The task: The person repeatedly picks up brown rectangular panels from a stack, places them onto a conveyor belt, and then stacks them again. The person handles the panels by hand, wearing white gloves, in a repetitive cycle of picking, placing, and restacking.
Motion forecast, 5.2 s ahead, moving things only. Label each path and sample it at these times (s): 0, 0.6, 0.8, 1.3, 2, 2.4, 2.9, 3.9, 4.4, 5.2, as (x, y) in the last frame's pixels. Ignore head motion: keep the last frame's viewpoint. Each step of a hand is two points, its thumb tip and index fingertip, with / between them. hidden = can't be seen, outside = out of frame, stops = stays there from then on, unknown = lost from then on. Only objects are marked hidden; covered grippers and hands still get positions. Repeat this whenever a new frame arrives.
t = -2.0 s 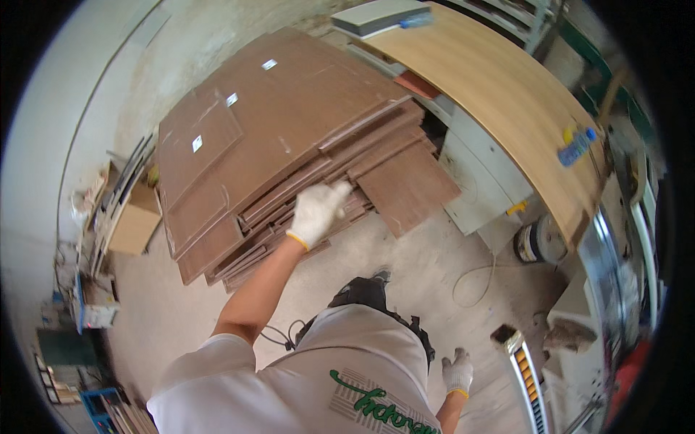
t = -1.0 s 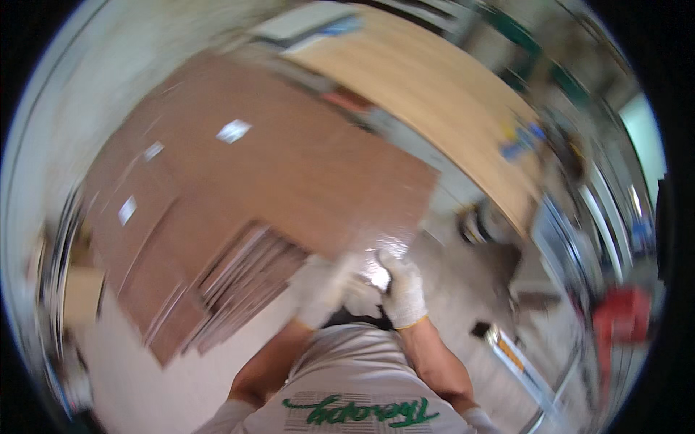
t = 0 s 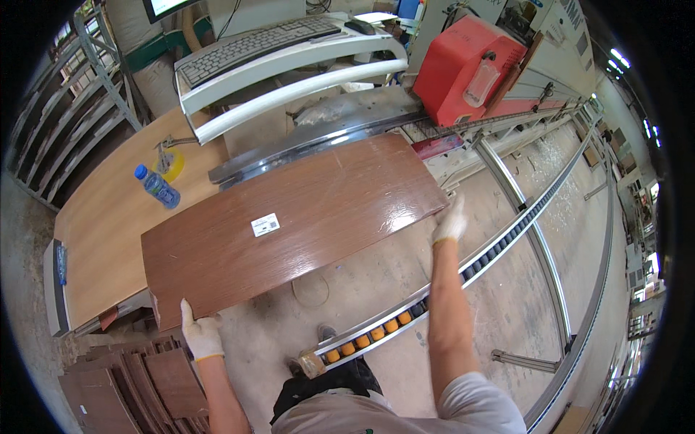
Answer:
long brown panel: (293, 222) (276, 198) (296, 189) (377, 154) (445, 145) (470, 136) (482, 136) hidden hidden hidden
long brown panel: hidden hidden hidden hidden hidden hidden hidden (87, 384) (123, 362) (274, 191)
left hand: (192, 305)/(196, 297) (192, 284)/(200, 279) (214, 277)/(225, 275) (284, 238)/(280, 235) (363, 189)/(359, 206) (376, 228)/(368, 249) (282, 327)/(291, 340) (124, 390)/(135, 384) (146, 384)/(135, 379) (197, 264)/(201, 257)
right hand: (442, 197)/(430, 208) (371, 207)/(378, 199) (394, 201)/(399, 196) (440, 175)/(440, 172) (387, 182)/(401, 197) (440, 160)/(450, 170) (467, 161)/(472, 157) (138, 371)/(144, 372) (227, 315)/(223, 302) (356, 190)/(359, 189)

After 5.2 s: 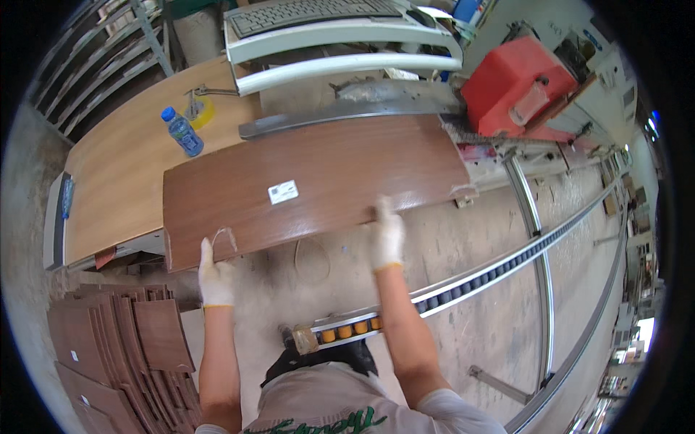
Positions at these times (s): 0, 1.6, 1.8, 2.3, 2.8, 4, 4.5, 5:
long brown panel: (315, 184) (471, 153) (486, 155) (519, 157) hidden hidden hidden hidden
short brown panel: (87, 406) (87, 406) (87, 406) (87, 406) (87, 406) (102, 421) (150, 336) (404, 190)
left hand: (211, 246)/(216, 237) (406, 192)/(401, 194) (377, 225)/(352, 235) (252, 311)/(251, 326) outside (168, 404)/(174, 396) (151, 366)/(166, 364) (321, 225)/(319, 248)
right hand: (398, 196)/(399, 194) (427, 175)/(437, 192) (455, 169)/(462, 185) (473, 163)/(483, 161) (328, 180)/(325, 180) (163, 385)/(163, 376) (280, 294)/(277, 279) (475, 225)/(459, 221)

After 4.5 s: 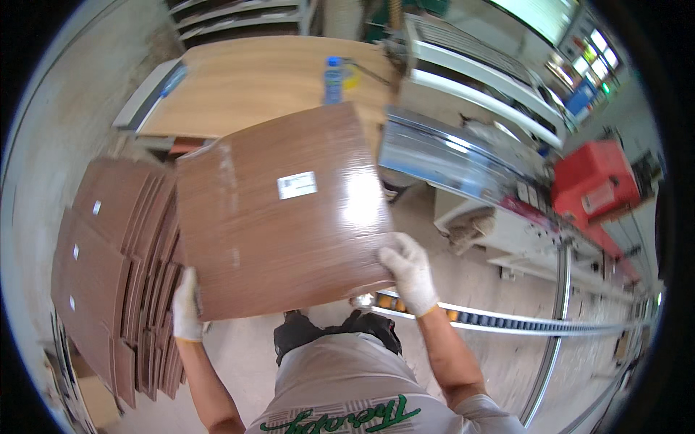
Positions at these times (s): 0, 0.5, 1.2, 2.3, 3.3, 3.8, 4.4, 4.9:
short brown panel: (285, 212) (490, 212) (546, 228) (575, 258) hidden hidden hidden hidden
long brown panel: (92, 266) (92, 266) (92, 266) (92, 266) (107, 246) (112, 234) (233, 212) (400, 156)
left hand: (186, 273)/(200, 280) (416, 220)/(401, 241) (502, 246)/(487, 264) (403, 239)/(391, 259) (130, 297)/(133, 300) (152, 261)/(173, 275) (131, 261)/(129, 252) (249, 159)/(249, 151)
right hand: (380, 253)/(376, 242) (526, 276)/(515, 268) (530, 266)/(530, 270) (556, 280)/(558, 271) (151, 227)/(154, 217) (185, 202)/(189, 210) (397, 211)/(394, 212) (515, 205)/(511, 210)

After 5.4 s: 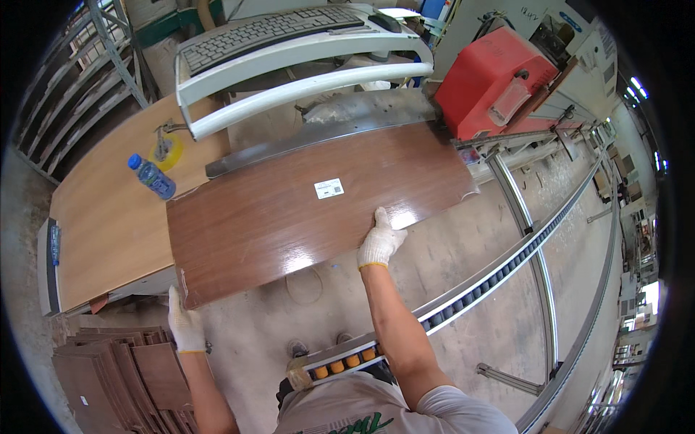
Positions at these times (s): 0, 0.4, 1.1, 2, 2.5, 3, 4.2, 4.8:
long brown panel: (320, 206) (414, 139) (485, 166) hidden hidden hidden hidden hidden
long brown panel: outside outside outside outside outside outside (204, 327) (308, 199)
left hand: (176, 286)/(187, 276) (224, 259)/(234, 258) (347, 205)/(346, 234) (187, 424)/(208, 424) outside outside (118, 394)/(118, 382) (177, 279)/(184, 269)
right hand: (379, 208)/(393, 213) (427, 197)/(432, 193) (390, 201)/(406, 214) (424, 178)/(427, 175) (204, 321)/(196, 305) outside (384, 261)/(383, 267) (359, 214)/(373, 219)

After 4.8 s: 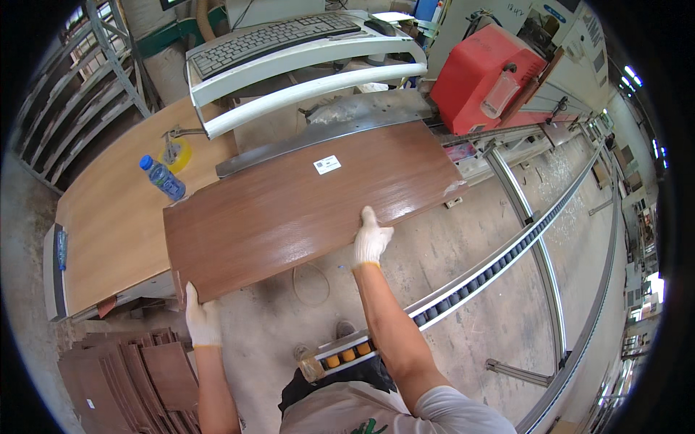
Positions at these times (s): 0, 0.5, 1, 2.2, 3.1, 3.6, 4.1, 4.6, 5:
long brown panel: (315, 201) (370, 164) (430, 155) hidden hidden hidden hidden hidden hidden
long brown panel: (92, 401) (92, 401) (92, 401) (92, 401) outside (124, 428) (211, 326) (298, 224) (320, 202)
left hand: (188, 288)/(194, 278) (217, 270)/(228, 273) (298, 230)/(304, 234) (213, 381)/(228, 389) outside outside (116, 419)/(114, 406) (173, 299)/(179, 287) (181, 285)/(194, 276)
right hand: (366, 212)/(379, 217) (415, 195)/(420, 191) (461, 174)/(462, 173) (439, 164)/(443, 159) (129, 411)/(135, 408) (129, 419)/(113, 416) (322, 213)/(327, 219) (418, 196)/(441, 195) (371, 203)/(381, 213)

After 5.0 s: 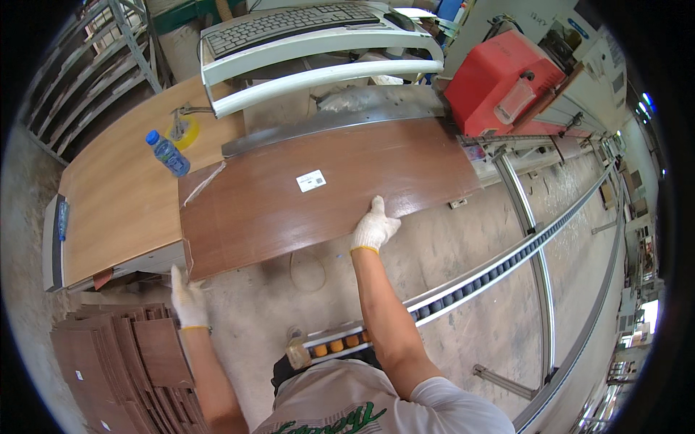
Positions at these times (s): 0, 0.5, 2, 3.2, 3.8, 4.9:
long brown panel: (326, 190) (381, 180) (501, 163) hidden hidden hidden
medium brown panel: (81, 363) (81, 363) (81, 363) (86, 365) (161, 327) (371, 179)
left hand: (176, 265)/(190, 256) (256, 228)/(262, 233) (249, 350)/(250, 363) (142, 373)/(153, 372) (127, 372)/(130, 357) (260, 229)/(259, 236)
right hand: (378, 195)/(387, 207) (437, 187)/(439, 183) (469, 163)/(466, 160) (119, 305)/(120, 293) (260, 305)/(258, 297) (399, 197)/(407, 207)

